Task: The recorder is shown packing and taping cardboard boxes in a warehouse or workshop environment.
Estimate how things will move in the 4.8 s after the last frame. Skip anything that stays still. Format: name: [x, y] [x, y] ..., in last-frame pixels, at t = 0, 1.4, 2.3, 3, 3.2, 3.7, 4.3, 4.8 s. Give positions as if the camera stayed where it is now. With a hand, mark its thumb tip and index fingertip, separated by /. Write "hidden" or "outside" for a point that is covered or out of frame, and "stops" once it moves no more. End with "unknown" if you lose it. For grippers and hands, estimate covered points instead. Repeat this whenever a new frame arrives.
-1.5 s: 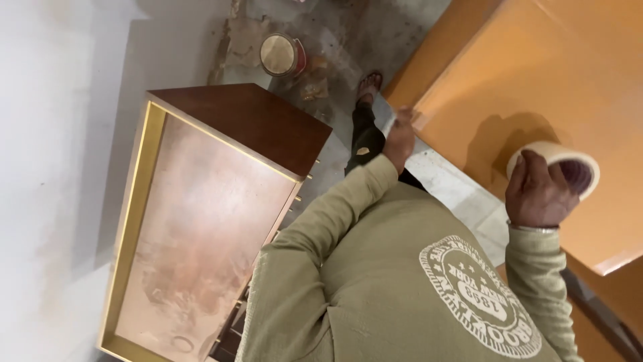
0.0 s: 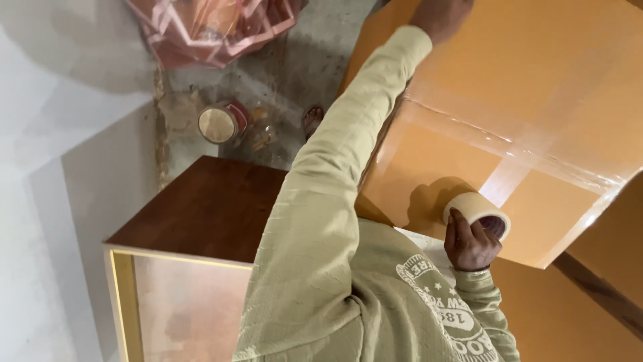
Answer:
roll of clear packing tape: [478, 218] [441, 234] [341, 161] [339, 154] [338, 159] [340, 158] [334, 149] [342, 155]
tall cardboard Swoon box: [507, 131] [507, 131] [507, 131] [507, 131] [507, 131] [507, 131] [507, 131] [473, 134]
left hand: outside/[465, 2] [402, 235]/[400, 237] [363, 225]/[355, 226] [356, 233]/[351, 237] [364, 231]/[360, 233] [391, 223]/[377, 217] [408, 230]/[380, 209] [372, 188]/[330, 182]
right hand: [454, 218]/[454, 209] [434, 254]/[476, 207] [337, 155]/[313, 153] [334, 146]/[317, 144] [335, 151]/[316, 149] [340, 152]/[325, 150] [338, 144]/[329, 138] [336, 151]/[320, 147]

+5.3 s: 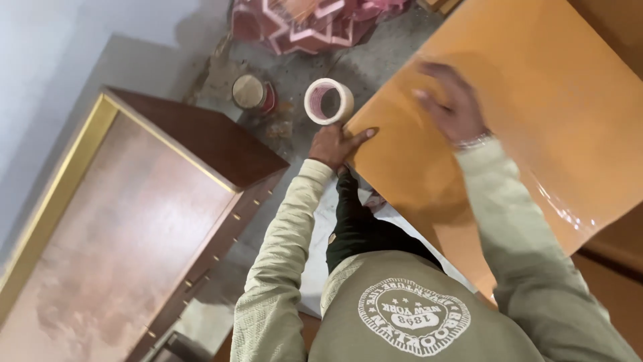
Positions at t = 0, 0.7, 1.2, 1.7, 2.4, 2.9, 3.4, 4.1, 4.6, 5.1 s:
roll of clear packing tape: [329, 102] [334, 106] [304, 197] [303, 182] [318, 167] [419, 110] [531, 49] [552, 98] outside [596, 286]
tall cardboard Swoon box: [502, 141] [441, 186] [456, 220] [466, 209] [434, 183] stops
left hand: [373, 133]/[348, 125] [367, 142]/[349, 128] [344, 220]/[334, 201] [342, 227]/[319, 199] [337, 226]/[312, 194] [336, 218]/[306, 187] [335, 219]/[307, 188] [504, 51]/[477, 74] [473, 38]/[447, 38] [492, 45]/[460, 53]
right hand: [418, 93]/[423, 67] [511, 260]/[550, 276] [508, 302]/[554, 321] [420, 235]/[439, 220] [329, 162]/[318, 143] unknown

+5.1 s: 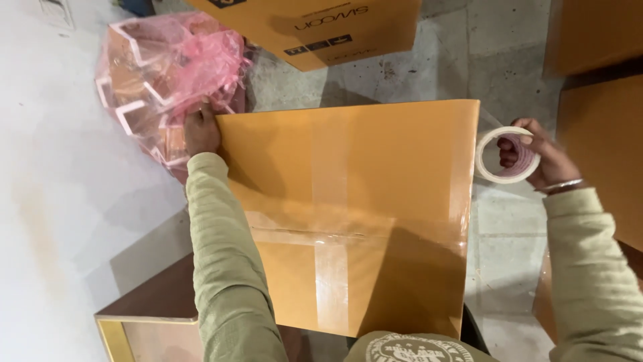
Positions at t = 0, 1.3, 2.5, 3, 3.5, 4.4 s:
roll of clear packing tape: [506, 155] [411, 349] [514, 266] [409, 303] [323, 333] [341, 325]
tall cardboard Swoon box: [347, 216] [376, 226] hidden hidden hidden [465, 300]
left hand: [206, 97]/[213, 110] [467, 76]/[456, 76] unknown
right hand: [521, 138]/[516, 132] [424, 351]/[433, 335] [530, 297]/[523, 283] unknown

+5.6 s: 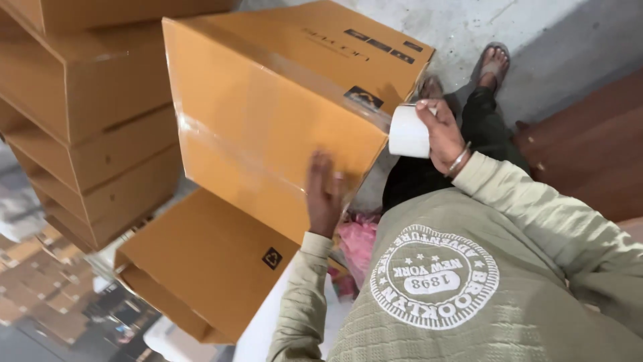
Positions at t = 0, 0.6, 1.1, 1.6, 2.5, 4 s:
roll of clear packing tape: [410, 131] [388, 178] [350, 231] [313, 281] [304, 263] [276, 270]
tall cardboard Swoon box: [286, 116] [272, 160] [267, 167] [256, 180] [256, 180] [274, 178]
left hand: [344, 175]/[335, 157] [327, 181]/[304, 164] [320, 185]/[294, 170] [274, 287]/[266, 270] [295, 255]/[299, 251] [266, 228]/[258, 220]
right hand: [424, 111]/[421, 109] [406, 158]/[400, 157] [333, 235]/[334, 238] [306, 277]/[301, 272] [305, 286]/[283, 266] [362, 177]/[380, 152]

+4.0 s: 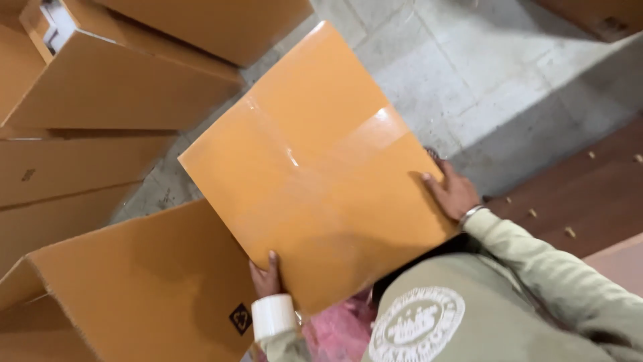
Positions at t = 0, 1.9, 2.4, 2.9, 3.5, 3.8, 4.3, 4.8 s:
roll of clear packing tape: [273, 317] [385, 248] [297, 256] [348, 227] [513, 132] [521, 87] [379, 214] [354, 241]
tall cardboard Swoon box: [316, 176] [444, 125] [389, 128] [397, 105] [484, 26] outside outside [634, 24]
left hand: [273, 253]/[259, 245] [380, 208]/[384, 210] [315, 222]/[323, 217] unknown

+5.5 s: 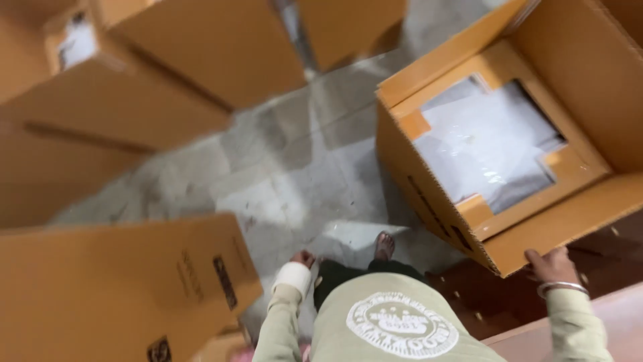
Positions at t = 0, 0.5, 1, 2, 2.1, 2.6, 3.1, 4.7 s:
roll of clear packing tape: [292, 279] [297, 238] [233, 219] [95, 296] [76, 285] outside outside [0, 257]
tall cardboard Swoon box: [502, 146] [424, 167] [424, 167] hidden hidden hidden hidden hidden
tall cardboard Swoon box: [121, 292] [121, 292] [121, 292] [121, 292] [121, 292] [22, 345] [29, 361] [94, 319]
left hand: [314, 258]/[311, 258] [302, 195]/[300, 188] [207, 271]/[206, 255] [60, 308]/[51, 311] [23, 308]/[4, 315] outside/[9, 303] outside/[2, 304] [94, 320]/[66, 315]
right hand: [538, 258]/[557, 255] [317, 274]/[302, 228] [242, 240]/[238, 203] [107, 276]/[104, 279] [95, 255]/[99, 259] outside outside [16, 267]/[1, 270]

